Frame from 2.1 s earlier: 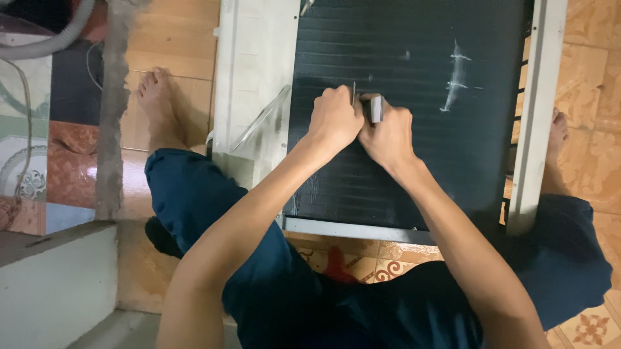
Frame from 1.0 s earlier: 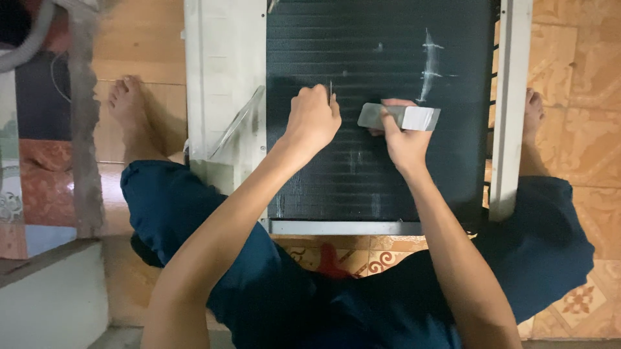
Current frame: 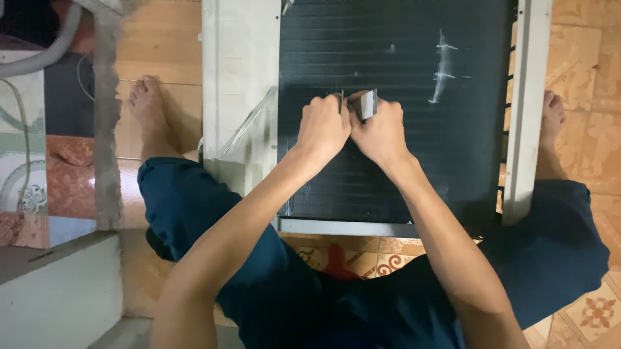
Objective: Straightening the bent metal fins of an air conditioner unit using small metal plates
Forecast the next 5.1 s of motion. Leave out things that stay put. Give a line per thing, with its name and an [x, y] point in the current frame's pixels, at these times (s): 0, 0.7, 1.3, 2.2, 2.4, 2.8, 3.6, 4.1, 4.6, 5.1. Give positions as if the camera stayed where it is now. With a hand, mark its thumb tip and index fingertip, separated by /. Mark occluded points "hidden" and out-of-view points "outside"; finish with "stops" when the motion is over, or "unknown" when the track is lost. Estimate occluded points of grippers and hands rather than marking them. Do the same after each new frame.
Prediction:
plain grey metal plate: [343, 102] [341, 100] [349, 99] [339, 85] [337, 88] stops
metal plate with white label: [364, 105] [385, 109] [413, 104] [407, 103] [405, 104] [396, 106] [375, 101] [359, 91] [369, 113] [373, 113]
left hand: [343, 101]/[340, 114] [345, 98]/[343, 115] [350, 101]/[347, 121] [342, 86]/[345, 102] [340, 85]/[341, 100] [336, 86]/[338, 105] [337, 86]/[341, 106] [338, 91]/[338, 109] [338, 88]/[343, 102] [340, 90]/[338, 99]
right hand: [352, 108]/[348, 102] [359, 114]/[358, 104] [396, 96]/[397, 91] [383, 102]/[387, 89] [387, 103]/[390, 91] [375, 111]/[375, 94] [359, 99]/[362, 83] [348, 83]/[344, 83] [353, 102]/[345, 90] [367, 102]/[357, 90]

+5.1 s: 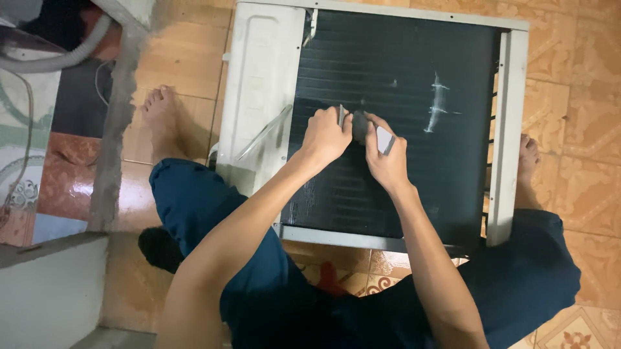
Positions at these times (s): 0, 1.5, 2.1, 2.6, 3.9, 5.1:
metal plate with white label: [375, 136] [382, 127] [372, 120] [382, 140] [373, 142] [368, 143]
right hand: [370, 125]/[362, 116] [366, 123]/[358, 121] [362, 117]/[354, 116] [366, 147]/[366, 133] [360, 147]/[358, 136] [353, 148]/[354, 139]

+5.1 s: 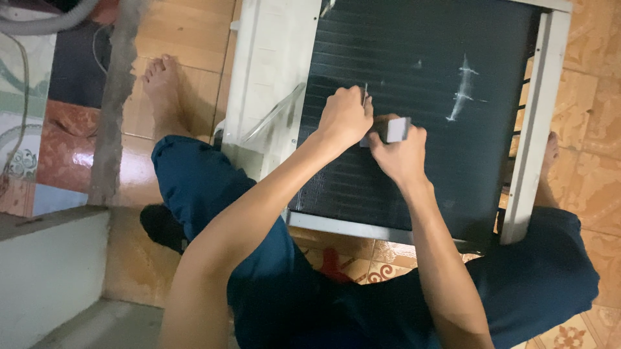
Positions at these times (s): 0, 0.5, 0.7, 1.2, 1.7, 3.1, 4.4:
plain grey metal plate: [365, 95] [368, 100] [366, 103] [370, 100] [365, 103] [373, 108] [357, 101]
metal plate with white label: [388, 131] [382, 116] [389, 118] [407, 123] [406, 129] hidden [462, 147]
left hand: [369, 100]/[366, 108] [369, 106]/[363, 113] [368, 110]/[360, 119] [369, 103]/[366, 116] [366, 103]/[362, 116] [376, 116]/[365, 119] [363, 99]/[363, 108]
right hand: [371, 135]/[372, 125] [366, 113]/[373, 123] [373, 113]/[378, 122] [385, 122]/[384, 114] [388, 131]/[387, 118] [347, 339]/[317, 305] [431, 142]/[447, 128]

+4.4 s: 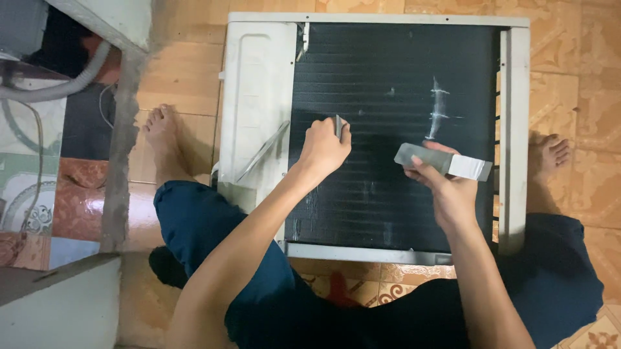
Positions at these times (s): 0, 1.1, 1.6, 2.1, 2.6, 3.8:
plain grey metal plate: [340, 127] [342, 127] [341, 119] [343, 118] [345, 115] [352, 115]
metal plate with white label: [442, 162] [399, 166] [384, 130] [376, 133] [358, 122] [366, 119]
right hand: [411, 160]/[426, 145] [374, 177]/[385, 152] [363, 146]/[371, 119] [358, 144]/[365, 116] [350, 134]/[350, 117] [354, 135]/[362, 134]

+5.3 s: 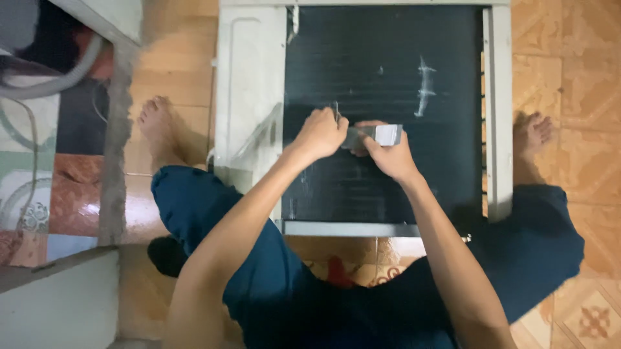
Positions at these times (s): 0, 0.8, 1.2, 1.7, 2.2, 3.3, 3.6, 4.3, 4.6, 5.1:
plain grey metal plate: [337, 113] [338, 117] [338, 116] [334, 108] [322, 96] [328, 72] [319, 66] [264, 52] [266, 53] [273, 74]
metal plate with white label: [374, 136] [355, 120] [373, 127] [405, 137] [390, 143] [373, 140] stops
left hand: [343, 120]/[335, 132] [341, 123]/[338, 137] [341, 122]/[338, 137] [337, 107]/[336, 125] [333, 95]/[325, 112] [328, 87]/[339, 50] [319, 77]/[323, 43] [269, 54]/[278, 33] [272, 55]/[277, 39] [276, 77]/[283, 59]
right hand: [357, 140]/[354, 129] [345, 131]/[345, 124] [362, 135]/[355, 121] [379, 155]/[394, 128] [371, 163]/[381, 138] [395, 136]/[406, 115] [454, 121]/[476, 109] [472, 128]/[503, 145] [476, 119]/[507, 134] [348, 156]/[375, 117]

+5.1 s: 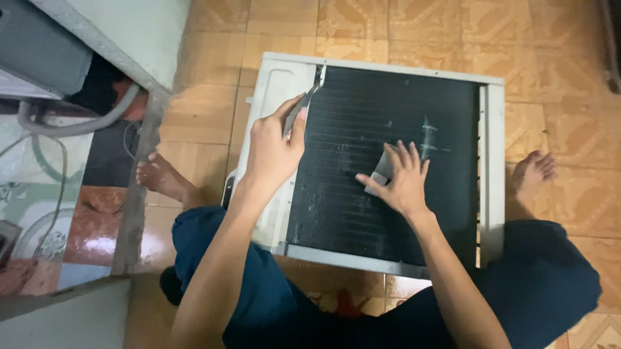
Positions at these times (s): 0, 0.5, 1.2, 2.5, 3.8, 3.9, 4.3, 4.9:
plain grey metal plate: [298, 110] [301, 115] [323, 143] [321, 138] [327, 133] [330, 134] [337, 129] [338, 130]
metal plate with white label: [380, 172] [371, 156] [361, 129] [397, 89] [441, 92] [438, 88] [434, 84] [433, 79]
left hand: [301, 113]/[306, 98] [304, 117]/[307, 107] [326, 146]/[332, 133] [323, 140]/[329, 126] [336, 146]/[335, 123] [338, 147]/[338, 126] [343, 142]/[342, 128] [343, 145]/[343, 128]
right hand: [360, 181]/[385, 146] [364, 200]/[375, 154] [364, 194]/[385, 142] [389, 156]/[394, 154] [434, 141]/[426, 143] [430, 142]/[426, 138] [421, 144]/[418, 141] [418, 144]/[415, 141]

